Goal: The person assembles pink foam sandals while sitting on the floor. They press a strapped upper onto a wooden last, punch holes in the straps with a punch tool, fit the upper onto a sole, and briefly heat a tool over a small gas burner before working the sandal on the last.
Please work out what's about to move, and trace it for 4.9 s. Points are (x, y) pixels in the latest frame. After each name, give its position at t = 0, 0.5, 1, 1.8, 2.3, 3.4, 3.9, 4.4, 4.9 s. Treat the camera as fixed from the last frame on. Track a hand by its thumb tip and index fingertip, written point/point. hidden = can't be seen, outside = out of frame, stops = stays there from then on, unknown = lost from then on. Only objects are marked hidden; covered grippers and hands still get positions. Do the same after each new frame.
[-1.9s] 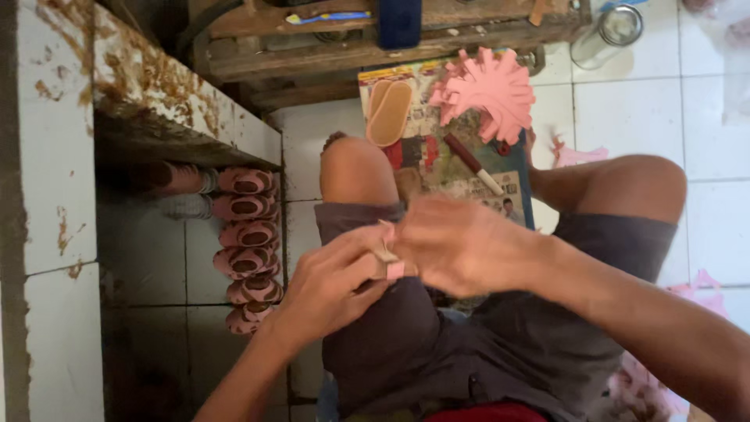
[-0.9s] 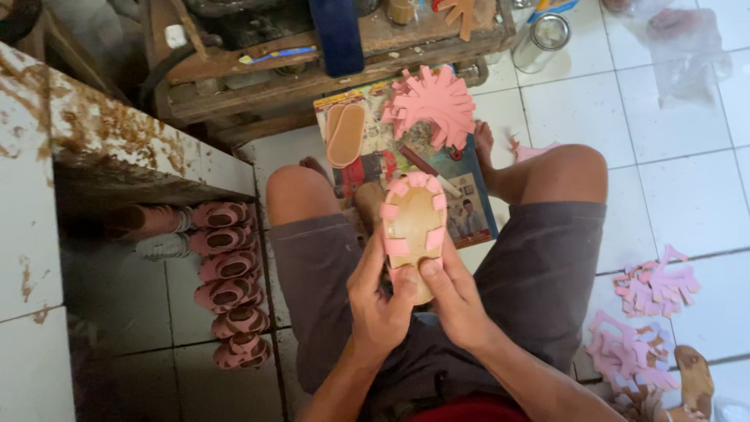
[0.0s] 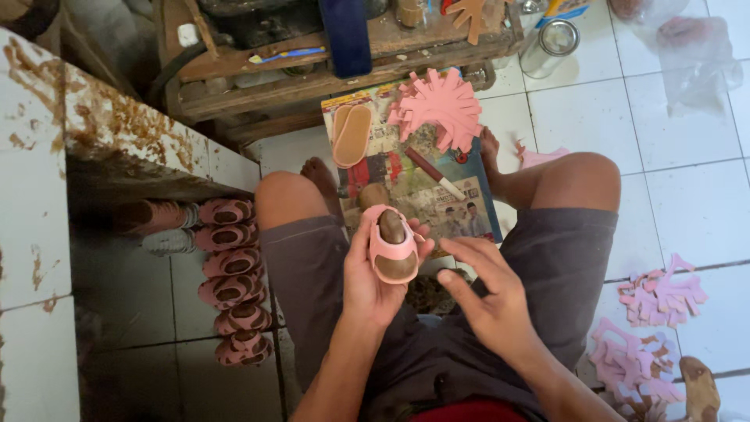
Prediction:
pink strapped sandal on a wooden last: (393, 244) (410, 255) (414, 257) (454, 220) (452, 227) (447, 333) (451, 338) (458, 337) (352, 303)
left hand: (365, 219)/(395, 215) (384, 227)/(412, 226) (387, 231)/(411, 230) (412, 242)/(387, 189) (441, 265)/(422, 200) (428, 313)/(441, 295) (442, 314)/(447, 316) (452, 336)/(460, 312) (311, 286)/(354, 266)
right hand: (444, 279)/(447, 248) (436, 284)/(442, 247) (426, 307)/(454, 220) (446, 285)/(463, 206) (448, 297)/(452, 219) (465, 299)/(443, 284) (464, 311)/(447, 295) (475, 310)/(461, 301) (441, 185)/(443, 162)

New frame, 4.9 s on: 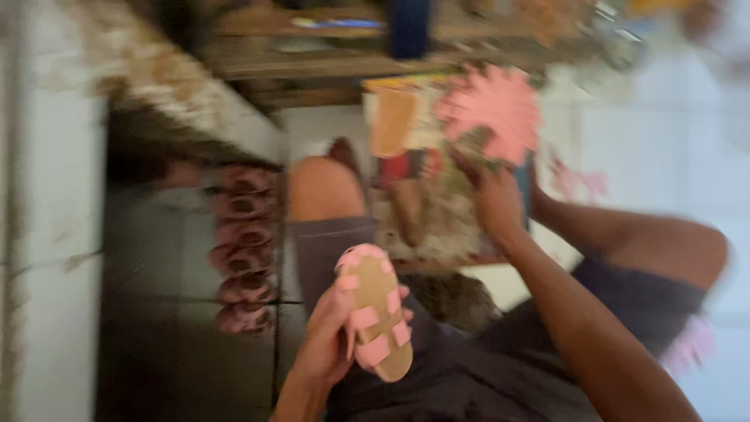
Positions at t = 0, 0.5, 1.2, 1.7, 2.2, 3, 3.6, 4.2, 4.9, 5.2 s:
pink strapped sandal on a wooden last: (375, 311) (341, 234) (352, 229) (356, 230) (358, 234) (362, 236) (365, 234) (367, 239) (355, 238) (363, 251)
metal tube tool with maroon grip: (468, 170) (426, 226) (356, 274) (392, 258) (387, 277) (393, 258) (371, 248) (377, 236) (411, 244) (396, 243)
left hand: (337, 288)/(380, 269) (335, 209)/(329, 177) (352, 205)/(346, 174) (359, 205)/(353, 175) (361, 212)/(357, 180) (350, 206)/(360, 183) (355, 202)/(359, 179) (356, 208)/(359, 180) (352, 220)/(348, 177) (383, 265)/(381, 200)
right hand: (474, 191)/(480, 168) (443, 248)/(435, 218) (400, 277)/(391, 253) (423, 258)/(412, 233) (418, 272)/(410, 245) (422, 259)/(419, 229) (407, 251)/(403, 226) (411, 253)/(407, 226) (434, 257)/(429, 230) (421, 253)/(417, 222)

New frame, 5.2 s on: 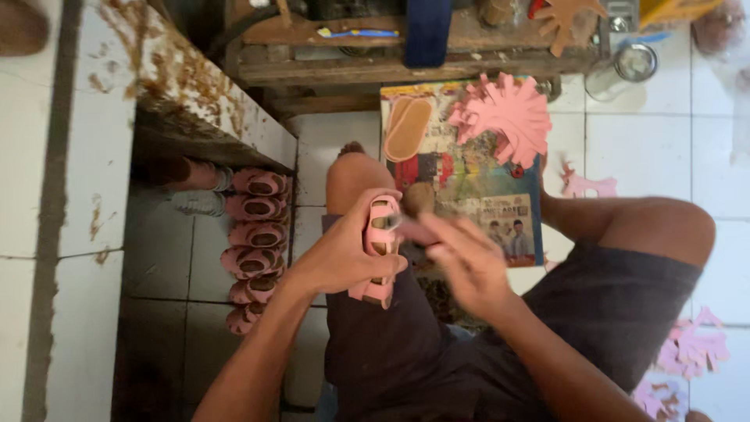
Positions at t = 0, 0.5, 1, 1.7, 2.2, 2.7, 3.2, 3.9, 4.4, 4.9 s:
pink strapped sandal on a wooden last: (380, 249) (383, 247) (383, 243) (386, 231) (390, 242) (388, 240) (378, 248) (385, 258) (458, 303) (390, 237)
metal tube tool with maroon grip: (422, 233) (414, 242) (441, 235) (431, 239) (441, 244) (419, 252) (445, 239) (442, 255) (437, 203) (464, 231)
left hand: (401, 262)/(398, 199) (400, 262)/(400, 205) (403, 263)/(402, 203) (408, 262)/(401, 197) (409, 275)/(407, 212) (408, 268)/(406, 204) (402, 269)/(398, 207) (397, 277)/(401, 223) (472, 336)/(472, 271) (382, 221)/(391, 214)
right hand: (437, 252)/(433, 221) (437, 254)/(428, 228) (443, 244)/(436, 216) (438, 244)/(429, 219) (455, 250)/(449, 219) (436, 257)/(430, 235) (447, 245)/(441, 215) (451, 257)/(444, 227) (421, 249)/(408, 230) (467, 250)/(462, 217)

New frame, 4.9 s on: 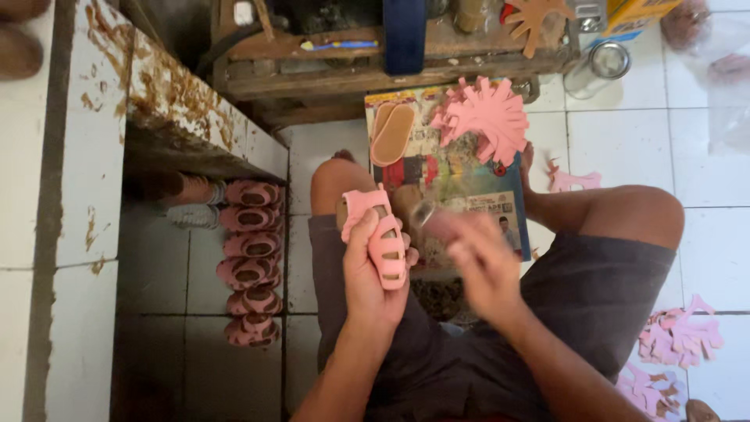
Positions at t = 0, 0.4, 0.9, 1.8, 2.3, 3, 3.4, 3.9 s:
pink strapped sandal on a wooden last: (377, 237) (376, 242) (382, 242) (350, 225) (352, 224) (356, 231) stops
metal tube tool with maroon grip: (446, 227) (445, 255) (417, 295) (405, 262) (381, 266) (391, 252) (380, 252) (398, 221)
left hand: (369, 222)/(378, 215) (359, 218)/(374, 208) (365, 218)/(384, 214) (342, 205)/(322, 184) (345, 204)/(326, 185) (350, 207)/(337, 183) (350, 206)/(339, 180) (347, 209)/(338, 186)
right hand: (451, 245)/(444, 214) (452, 266)/(446, 240) (436, 294)/(435, 269) (417, 268)/(410, 245) (401, 274)/(393, 253) (415, 260)/(408, 243) (407, 253)/(399, 232) (412, 231)/(404, 207)

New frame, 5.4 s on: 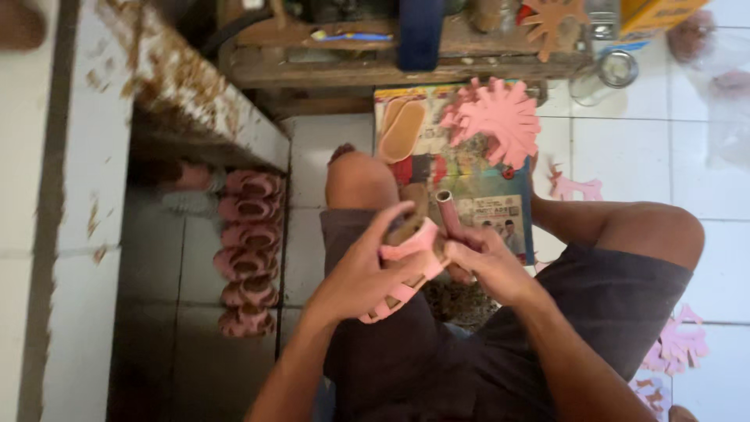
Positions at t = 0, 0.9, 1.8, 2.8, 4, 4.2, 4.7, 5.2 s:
pink strapped sandal on a wooden last: (404, 267) (328, 251) (233, 294) hidden hidden hidden (244, 286) (244, 286)
metal tube tool with maroon grip: (451, 223) (451, 279) (487, 201) (437, 212) stops
pink and tan insole: hidden hidden hidden outside outside outside (406, 199) (484, 342)
pink and tan insole: (402, 131) (402, 131) (402, 131) (408, 142) outside outside stops
left hand: (409, 266)/(404, 218) (311, 266)/(304, 225) (225, 290)/(220, 300) outside outside outside (382, 197)/(387, 188) (432, 348)/(451, 341)
right hand: (453, 250)/(447, 261) (426, 263)/(439, 224) (482, 213)/(496, 196) (417, 127)/(422, 107) outside (426, 53)/(426, 43) (407, 251)/(412, 238) (511, 294)/(491, 297)

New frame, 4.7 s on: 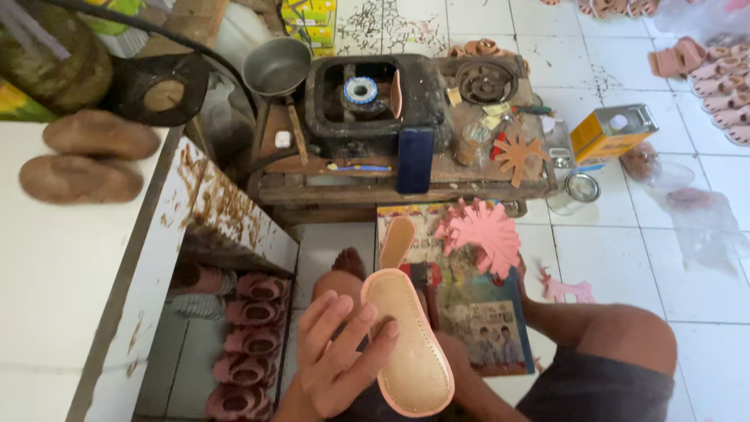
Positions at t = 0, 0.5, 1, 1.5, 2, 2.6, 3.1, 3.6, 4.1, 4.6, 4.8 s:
bare wooden shoe last: (415, 322) (415, 322) (415, 322) (415, 318) (436, 333) (475, 362) (477, 362) (442, 316) (512, 284) (495, 252) (480, 243)
pink and tan insole: (407, 342) outside outside (368, 345) (417, 318) (464, 334) (468, 337) (459, 311) (509, 260) (488, 243) (477, 236)
pink and tan strap cutout: (484, 234) (484, 234) (484, 234) (484, 234) (484, 234) (484, 234) (484, 234) (484, 234) (479, 229) (567, 197) (568, 263)
left hand: (387, 327)/(391, 322) outside outside (360, 360)/(355, 341) (433, 365)/(410, 326) outside/(445, 305) outside/(457, 312) (461, 349)/(419, 282) (524, 323)/(521, 259) (511, 265)/(486, 223) (495, 266)/(453, 218)
right hand: (410, 361)/(414, 347) outside outside (408, 344)/(423, 313) (456, 373)/(467, 344) (488, 407)/(516, 374) (487, 404)/(516, 375) (492, 334)/(491, 301) (485, 246)/(482, 224) (576, 212)/(599, 194) (586, 274)/(636, 237)

